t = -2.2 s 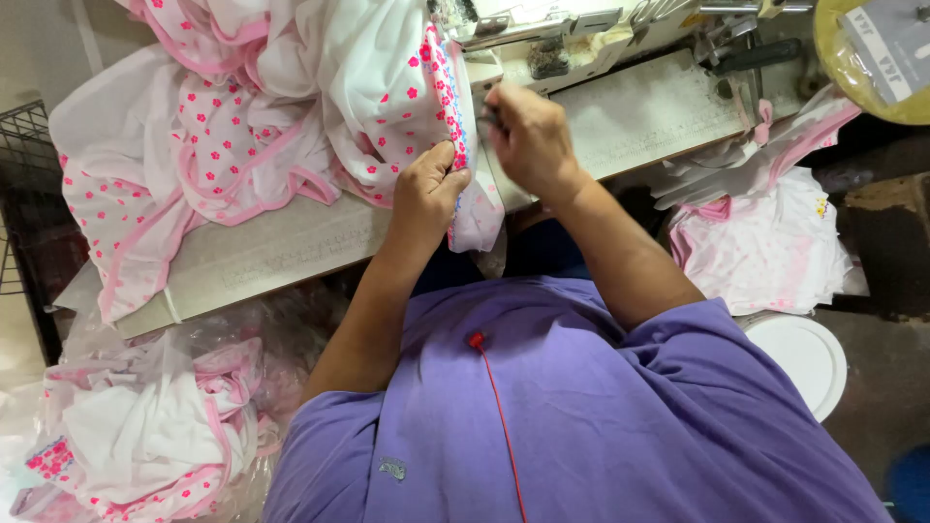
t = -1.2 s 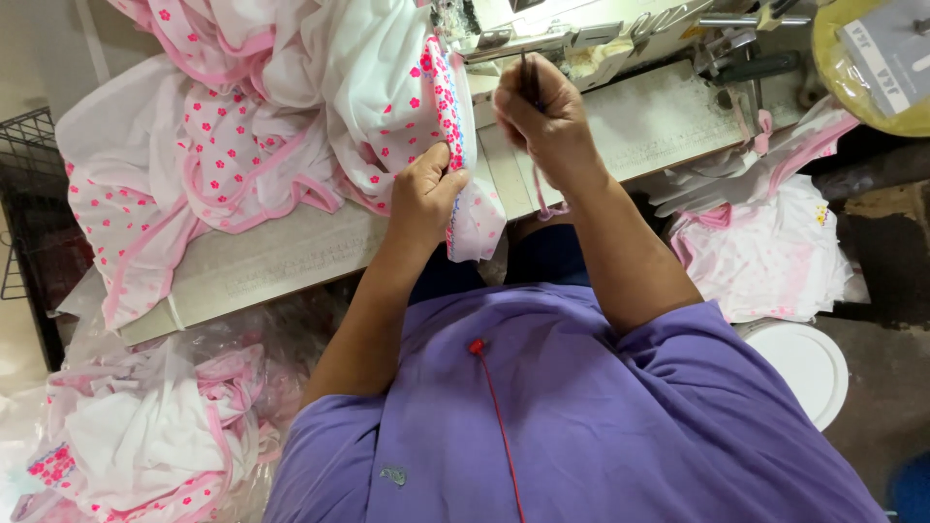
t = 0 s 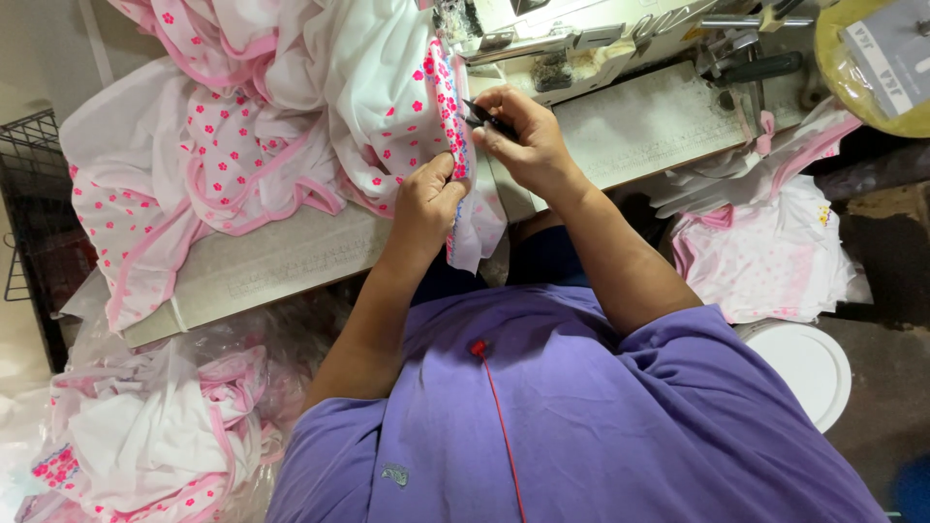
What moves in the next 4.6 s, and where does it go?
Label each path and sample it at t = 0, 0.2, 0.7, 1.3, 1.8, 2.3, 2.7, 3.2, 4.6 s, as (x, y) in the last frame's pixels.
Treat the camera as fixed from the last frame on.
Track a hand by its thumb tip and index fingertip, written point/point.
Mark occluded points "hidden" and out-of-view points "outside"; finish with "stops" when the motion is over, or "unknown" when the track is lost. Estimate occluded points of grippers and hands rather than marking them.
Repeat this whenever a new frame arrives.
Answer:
thread snips: (491, 119) (497, 111) (521, 119) (530, 93) (515, 263) (532, 116) (495, 92) (491, 94) (497, 119)
left hand: (461, 185)/(437, 193) (457, 180)/(439, 187) (460, 181)/(430, 190) (462, 180)/(456, 188) (464, 183)/(455, 190) (452, 192)/(442, 203) (460, 191)/(437, 200) (463, 192)/(442, 200) (456, 192)/(434, 200)
right hand: (474, 130)/(475, 110) (492, 128)/(493, 104) (483, 125)/(496, 111) (489, 87)/(491, 88) (500, 280)/(503, 277) (500, 125)/(506, 130) (505, 107)/(507, 90) (500, 113)/(502, 92) (496, 134)/(499, 110)

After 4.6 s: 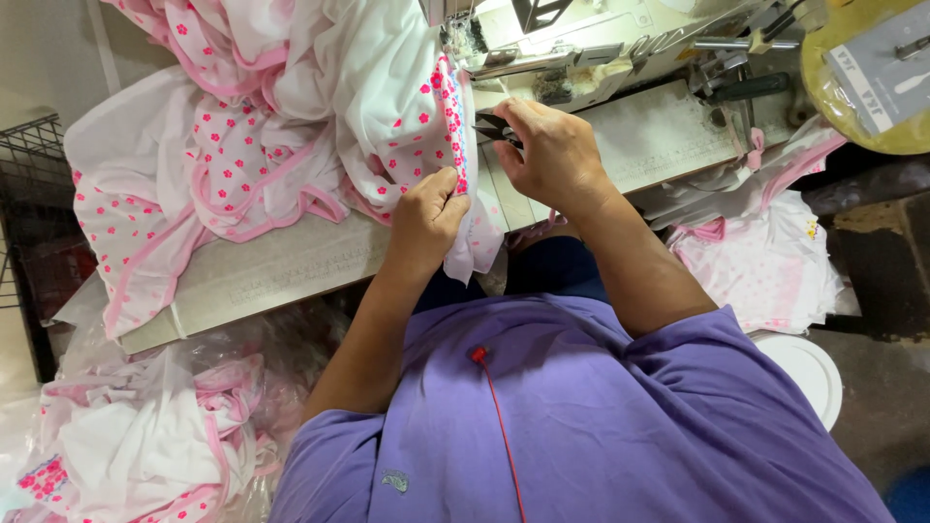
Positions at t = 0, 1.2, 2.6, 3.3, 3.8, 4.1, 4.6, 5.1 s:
thread snips: (500, 129) (468, 132) (511, 117) (546, 146) (511, 162) (501, 154) (514, 191) (509, 194)
left hand: (459, 200)/(438, 206) (459, 200)/(437, 206) (445, 193)/(421, 200) (463, 196)/(432, 203) (471, 202)/(461, 213) stops
right hand: (498, 144)/(501, 120) (459, 125)/(476, 125) (488, 131)/(485, 131) (527, 141)/(532, 146) (485, 173)/(491, 176) (476, 163)/(481, 166) (498, 202)/(501, 174) (500, 204)/(498, 181)

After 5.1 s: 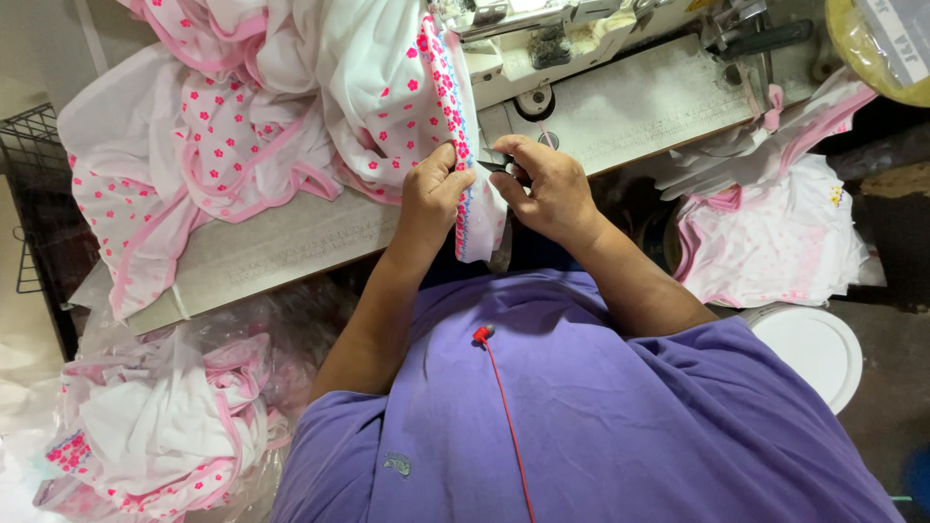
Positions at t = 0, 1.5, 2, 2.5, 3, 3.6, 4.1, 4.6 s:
thread snips: (506, 166) (496, 164) (506, 165) (504, 167) (499, 163) (490, 157) (516, 135) (497, 269)
right hand: (497, 176)/(494, 152) (478, 176)/(478, 150) (491, 174)/(493, 150) (492, 177)/(492, 154) (481, 173)/(481, 155) (487, 159)/(484, 149) (489, 139)/(492, 127) (463, 277)/(474, 292)

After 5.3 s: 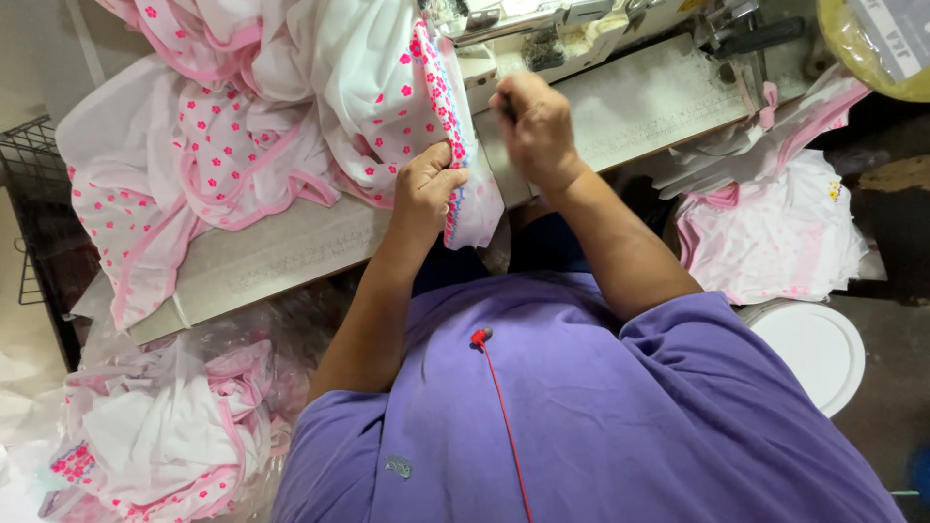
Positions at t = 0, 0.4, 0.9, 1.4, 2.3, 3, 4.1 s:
thread snips: (507, 108) (484, 152) (511, 125) (540, 104) (543, 96) (560, 108) hidden
left hand: (463, 175)/(431, 182) (461, 172)/(454, 180) (457, 177)/(460, 177) (466, 177)/(454, 183) (456, 174)/(456, 172) (458, 181)/(435, 188) (416, 172)/(407, 140)
right hand: (497, 94)/(498, 110) (476, 159)/(473, 142) (479, 144)/(482, 141) (534, 104)/(526, 113) (517, 93)/(538, 103) (533, 114)/(549, 112) (656, 65)/(655, 66)

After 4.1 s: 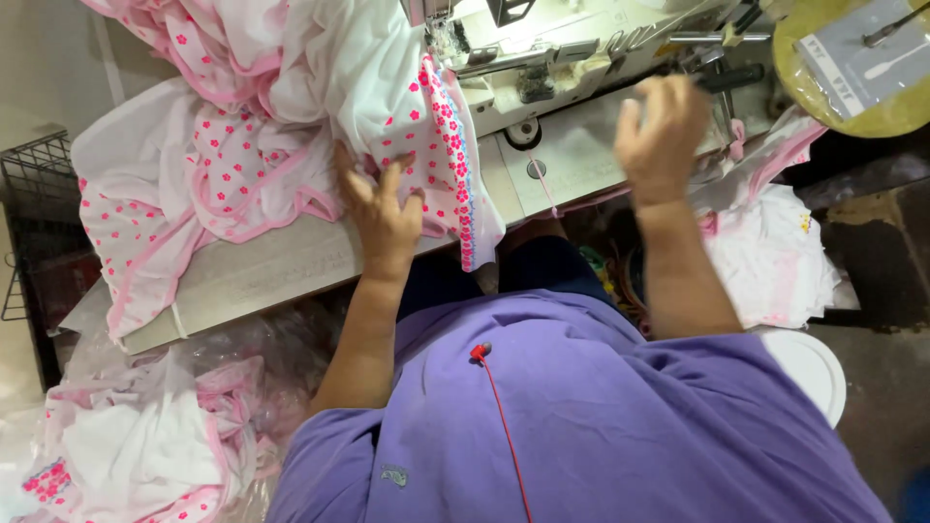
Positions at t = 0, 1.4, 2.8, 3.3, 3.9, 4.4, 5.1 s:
white garment with pink floral border: (407, 123) (398, 141) (412, 155) (397, 121) (401, 82) (372, 54) (417, 100)
bunch of pink-trimmed floral garments: (215, 154) (215, 154) (215, 154) (215, 154) (215, 154) (215, 154) (261, 127)
left hand: (418, 191)/(411, 160) (367, 161)/(351, 133) (380, 204)/(390, 154) (352, 150)/(366, 100) (407, 93)/(400, 49) (460, 118)/(460, 83) (228, 44)/(212, 19)
right hand: (637, 101)/(636, 102) (459, 162)/(447, 158) (472, 155)/(463, 169) (460, 131)/(457, 137) (459, 131)/(467, 147) (462, 117)/(472, 146) (507, 172)/(510, 166)

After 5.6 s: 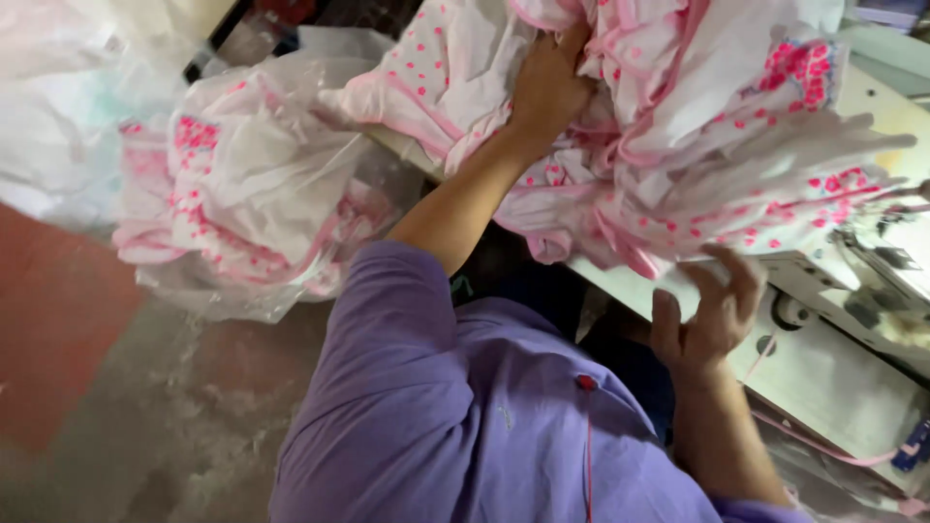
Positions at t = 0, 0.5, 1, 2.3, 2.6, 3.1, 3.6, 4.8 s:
bunch of pink-trimmed floral garments: (603, 109) (559, 129) (527, 127) (303, 175) (288, 173) (284, 171) (305, 165) (273, 178)
clear plastic bag of pink garments: (262, 182) (262, 182) (265, 218) (284, 220) (302, 210) (267, 198) (269, 205) (251, 177)
left hand: (587, 82)/(589, 31) (196, 226)/(114, 235) (201, 294)/(174, 305) (215, 293)/(225, 291) (132, 231)/(122, 248) (254, 231)/(268, 210) (211, 158)/(218, 158) (225, 166)/(225, 149)
right hand: (665, 289)/(685, 265) (655, 3)/outside (590, 14)/outside (231, 302)/(207, 275) (233, 282)/(217, 252) (233, 255)/(236, 232) (271, 262)/(236, 231) (246, 62)/(245, 64)

